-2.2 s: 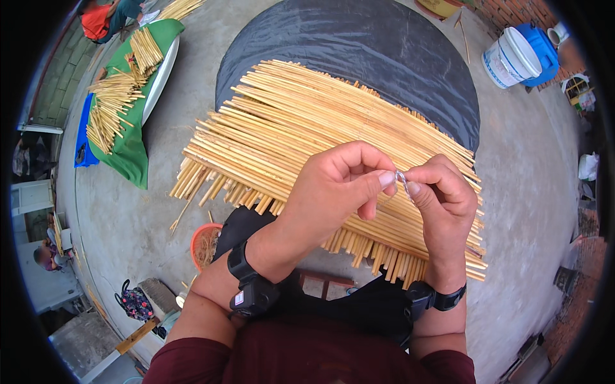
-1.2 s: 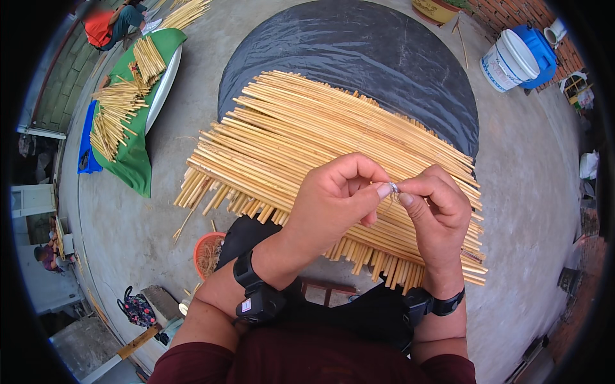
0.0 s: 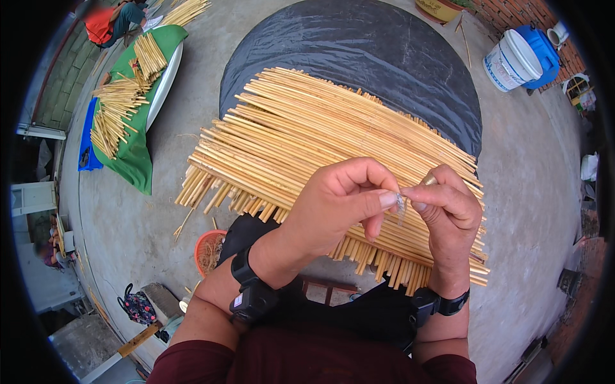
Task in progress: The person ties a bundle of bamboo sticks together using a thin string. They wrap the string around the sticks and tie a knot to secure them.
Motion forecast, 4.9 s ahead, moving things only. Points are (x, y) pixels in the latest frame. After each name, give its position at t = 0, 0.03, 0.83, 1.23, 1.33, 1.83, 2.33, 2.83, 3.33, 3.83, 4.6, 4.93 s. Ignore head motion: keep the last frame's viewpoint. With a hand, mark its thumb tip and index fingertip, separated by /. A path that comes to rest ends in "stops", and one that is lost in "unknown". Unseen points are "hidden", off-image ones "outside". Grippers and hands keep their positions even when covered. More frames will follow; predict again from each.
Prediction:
thin gray string: (401, 201) (401, 201) (404, 202) (401, 198) (401, 198) (400, 197) (399, 201) (399, 195) (402, 191) (401, 188) (396, 189) (396, 189)
left hand: (391, 197)/(396, 194) (390, 197)/(395, 194) (394, 199)/(398, 193) (392, 197)/(397, 193) (391, 196)/(397, 193) (390, 198)/(394, 193) (391, 197)/(394, 192) (390, 197)/(394, 194) (390, 193)/(393, 184) stops

